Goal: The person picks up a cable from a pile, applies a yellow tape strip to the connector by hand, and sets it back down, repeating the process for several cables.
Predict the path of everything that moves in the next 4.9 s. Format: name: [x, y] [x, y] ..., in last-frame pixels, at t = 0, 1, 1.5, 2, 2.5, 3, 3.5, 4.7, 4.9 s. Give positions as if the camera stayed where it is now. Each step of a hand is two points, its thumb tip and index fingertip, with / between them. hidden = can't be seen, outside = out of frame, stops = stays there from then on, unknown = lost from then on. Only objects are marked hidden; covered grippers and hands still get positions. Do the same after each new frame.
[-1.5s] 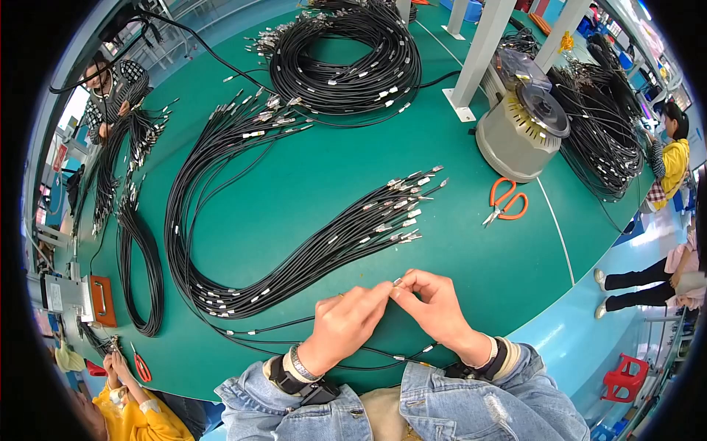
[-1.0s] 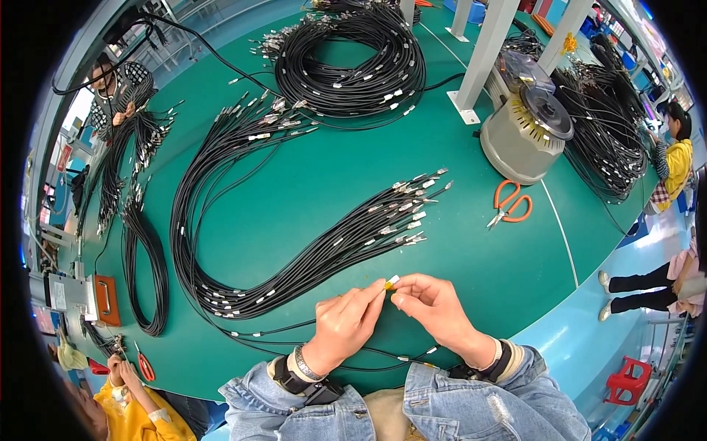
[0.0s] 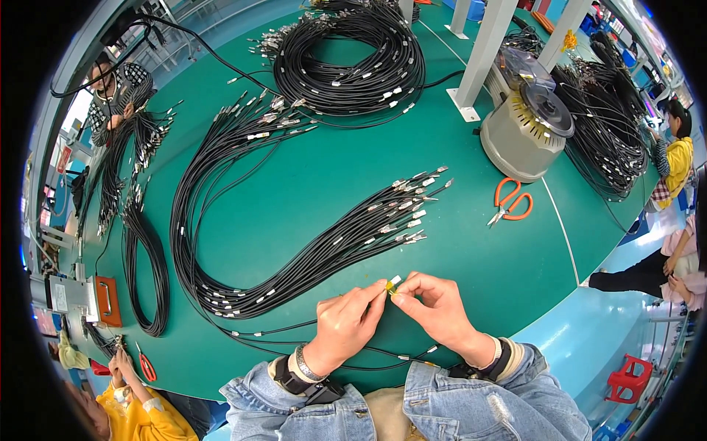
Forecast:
yellow tape strip: [390, 287] [389, 290] [389, 292] [390, 301] [394, 298] [395, 305] [412, 358] stops
yellow tape strip: hidden hidden hidden hidden hidden hidden hidden [447, 226] [428, 244]
left hand: [379, 292]/[382, 284] [381, 294]/[378, 296] [378, 294]/[382, 302] [382, 301]/[392, 319] [390, 297]/[396, 309] [390, 306]/[392, 324] [373, 271]/[372, 261] [410, 267]/[411, 255] [395, 274]/[395, 264]
right hand: [395, 299]/[395, 299] [392, 297]/[391, 295] [393, 299]/[394, 295] [396, 299]/[392, 296] [403, 293]/[396, 293] [399, 301]/[394, 301] [459, 250]/[456, 248] [447, 236]/[451, 235] [425, 258]/[430, 251]

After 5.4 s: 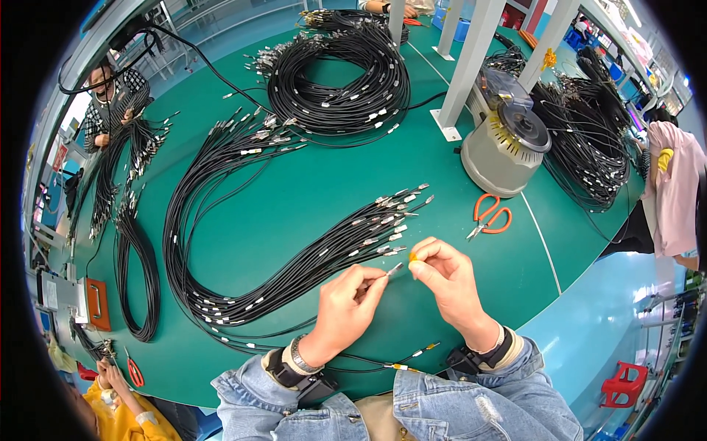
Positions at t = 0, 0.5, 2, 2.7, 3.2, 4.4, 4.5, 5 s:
yellow tape strip: [413, 257] [390, 279] [390, 283] [385, 278] [383, 278] [385, 282] stops
left hand: [384, 281]/[380, 279] [382, 286]/[378, 285] [386, 293]/[383, 286] [374, 283]/[376, 273] [376, 283]/[373, 278] [380, 288]/[381, 294] [379, 287]/[382, 295] [379, 286]/[386, 304]
right hand: [412, 266]/[414, 261] [393, 287]/[392, 287] [394, 285]/[394, 288] [393, 288]/[387, 283] [392, 287]/[388, 288] [391, 288]/[392, 287] [390, 289]/[391, 287] [397, 284]/[387, 281]

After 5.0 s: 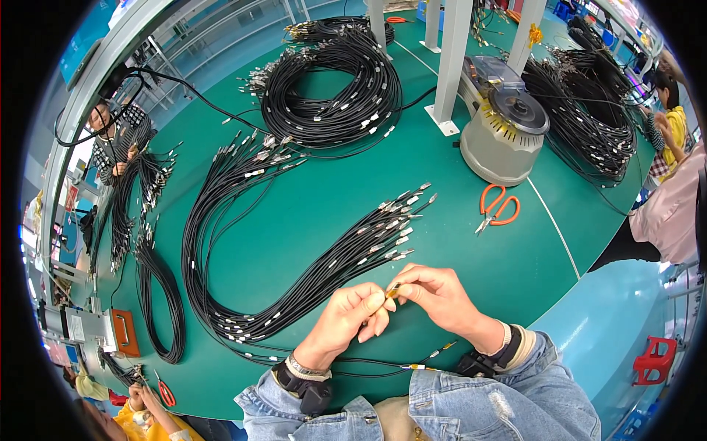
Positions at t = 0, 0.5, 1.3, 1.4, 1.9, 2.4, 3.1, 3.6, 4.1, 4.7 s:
yellow tape strip: [392, 293] [395, 293] [427, 329] [427, 329] hidden hidden hidden hidden hidden hidden
yellow tape strip: hidden hidden hidden hidden hidden [511, 130] [391, 288] stops
left hand: [383, 294]/[393, 310] [383, 286]/[392, 299] [366, 276]/[360, 267] [358, 272]/[354, 264] [349, 272]/[348, 270] [365, 279]/[363, 274] [378, 288]/[376, 281] [379, 290]/[376, 284] unknown
right hand: [401, 290]/[391, 288] [405, 288]/[391, 287] [435, 320]/[428, 318] [436, 309]/[431, 305] [504, 168]/[498, 167] [516, 129]/[514, 136] [392, 295]/[393, 296] stops

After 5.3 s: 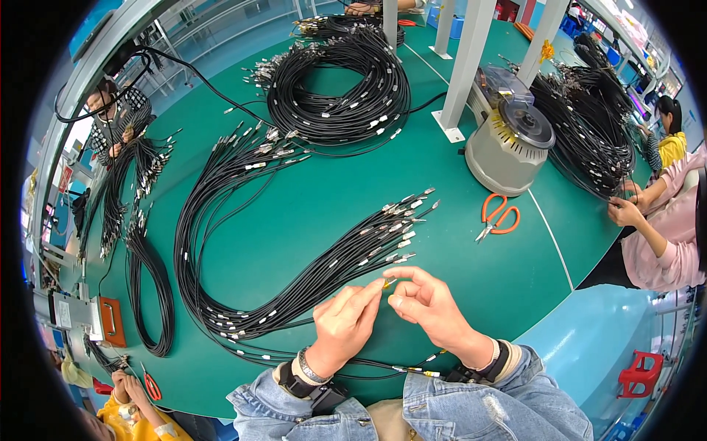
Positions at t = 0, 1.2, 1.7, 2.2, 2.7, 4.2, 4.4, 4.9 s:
left hand: [375, 292]/[381, 281] [374, 293]/[371, 294] [376, 296]/[372, 297] [378, 295]/[373, 298] [381, 297]/[377, 302] [390, 302]/[385, 288] [389, 299]/[383, 286] [384, 297]/[382, 302]

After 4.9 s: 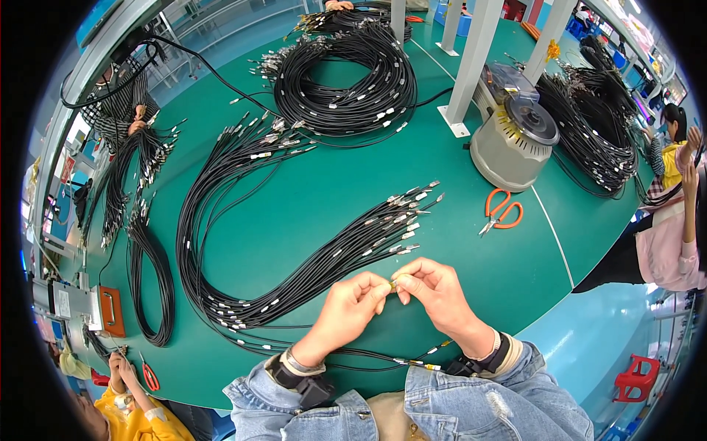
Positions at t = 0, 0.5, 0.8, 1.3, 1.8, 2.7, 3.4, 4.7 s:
black cable with metal connector: hidden hidden hidden hidden [269, 315] [269, 299] [285, 306] [279, 308]
yellow tape strip: [393, 283] [388, 287] [391, 290] [387, 311] stops
yellow tape strip: hidden hidden hidden hidden hidden hidden [520, 144] [389, 281]
left hand: [387, 288]/[385, 293] [385, 285]/[390, 305] [387, 287]/[384, 293] [362, 269]/[359, 261] [352, 267]/[350, 259] [368, 280]/[363, 259] [378, 277]/[376, 275] [381, 283]/[381, 276]
right hand: [400, 280]/[394, 279] [396, 283]/[390, 284] [402, 285]/[398, 287] [421, 273]/[424, 273] [409, 248]/[410, 238] [398, 273]/[397, 265] [524, 151]/[518, 156] [391, 289]/[391, 291]

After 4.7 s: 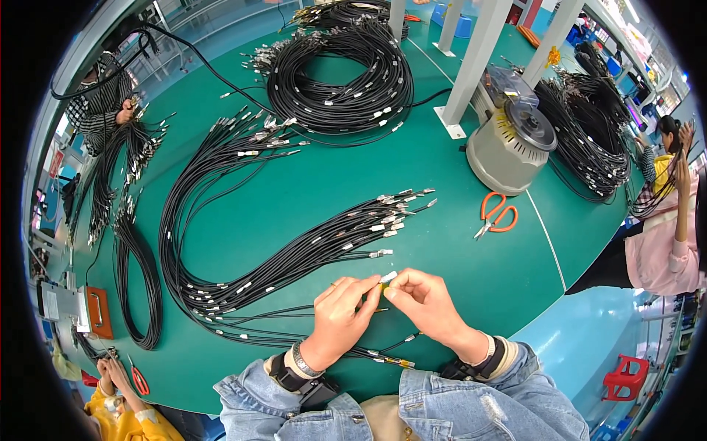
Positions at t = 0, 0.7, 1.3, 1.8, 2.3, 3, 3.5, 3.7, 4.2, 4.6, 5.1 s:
black cable with metal connector: [271, 312] [270, 311] [269, 311] [268, 313] [269, 314] [268, 320] stops
left hand: [376, 286]/[377, 279] [377, 289]/[378, 283] [376, 289]/[381, 281] [373, 286]/[379, 278] [377, 290]/[380, 280] [376, 291]/[371, 291] [377, 289]/[371, 292] [375, 290]/[371, 294] [374, 291]/[378, 301] [380, 289]/[387, 300] [381, 291]/[373, 291]
right hand: [387, 293]/[387, 295] [389, 288]/[390, 293] [388, 285]/[392, 293] [389, 291]/[387, 292] [388, 290]/[386, 291] [388, 293]/[385, 289] [389, 291]/[386, 290] [390, 293]/[387, 291] [398, 281]/[393, 279] [396, 285]/[388, 284] [391, 286]/[382, 285]

